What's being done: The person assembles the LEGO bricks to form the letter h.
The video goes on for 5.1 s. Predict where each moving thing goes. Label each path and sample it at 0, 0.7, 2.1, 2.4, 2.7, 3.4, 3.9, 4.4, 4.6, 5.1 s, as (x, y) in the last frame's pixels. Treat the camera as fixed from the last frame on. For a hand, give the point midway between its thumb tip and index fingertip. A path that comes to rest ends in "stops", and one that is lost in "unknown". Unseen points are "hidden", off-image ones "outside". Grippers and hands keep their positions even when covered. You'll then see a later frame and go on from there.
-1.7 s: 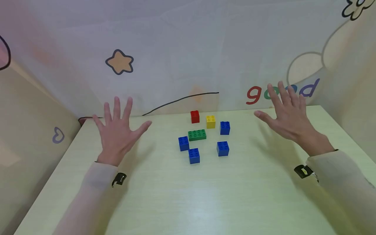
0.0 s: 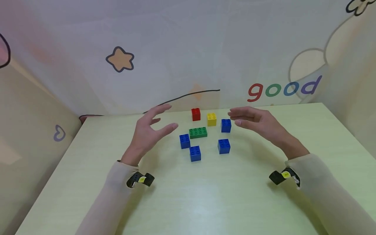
blue square LEGO brick: (224, 146) (224, 146) (224, 146) (223, 146) (221, 143) (214, 140) (210, 140) (201, 144) (200, 145) (199, 147)
left hand: (177, 115) (188, 133) (195, 149) (195, 150) (196, 150) stops
right hand: (232, 117) (225, 133) (225, 141) (224, 140) (223, 138) (219, 136) (214, 136) (205, 140) (205, 141) (203, 143)

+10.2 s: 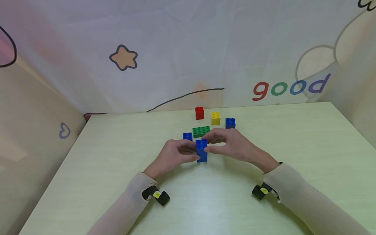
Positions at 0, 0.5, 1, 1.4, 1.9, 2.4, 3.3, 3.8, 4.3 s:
blue square LEGO brick: (202, 157) (202, 157) (202, 157) (202, 157) (199, 153) (193, 147) (183, 138) (178, 134) (174, 131)
blue square LEGO brick: (201, 148) (201, 147) (202, 147) (201, 146) (198, 143) (191, 135) (181, 127) (175, 123) (170, 121)
left hand: (201, 150) (200, 150) (200, 150) (200, 150) (197, 146) (191, 141) (182, 133) (177, 129) (173, 127)
right hand: (205, 143) (205, 143) (205, 143) (205, 143) (208, 139) (212, 135) (220, 128) (225, 122) (230, 117)

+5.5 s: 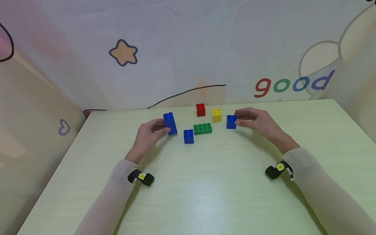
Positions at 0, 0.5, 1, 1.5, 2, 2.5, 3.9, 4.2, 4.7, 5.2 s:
blue square LEGO brick: (231, 122) (231, 122) (231, 121) (231, 121) (231, 122) hidden (228, 130) stops
left hand: (171, 125) (172, 126) (172, 126) (173, 127) (173, 127) (172, 125) (173, 117) (178, 121) (183, 126) (187, 130)

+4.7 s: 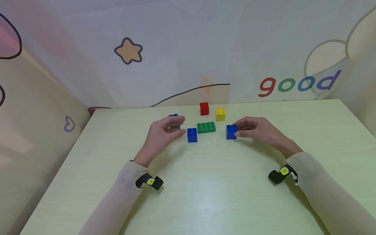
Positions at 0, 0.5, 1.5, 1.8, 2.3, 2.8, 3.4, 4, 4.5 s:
blue square LEGO brick: (192, 135) (192, 135) (194, 136) (195, 136) (206, 128) (217, 123) (226, 123) (232, 123) (232, 124)
left hand: (187, 125) (190, 129) (193, 134) (195, 133) (204, 125) (215, 120) (223, 119) (228, 120) (229, 121)

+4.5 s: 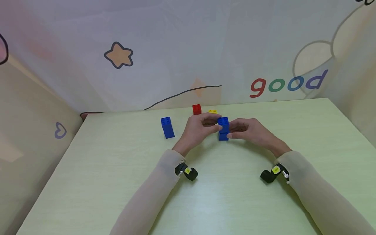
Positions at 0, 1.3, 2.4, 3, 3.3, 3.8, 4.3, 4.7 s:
left hand: (221, 122) (221, 123) (222, 124) (223, 124) (223, 124) (222, 124) (215, 121) (204, 119)

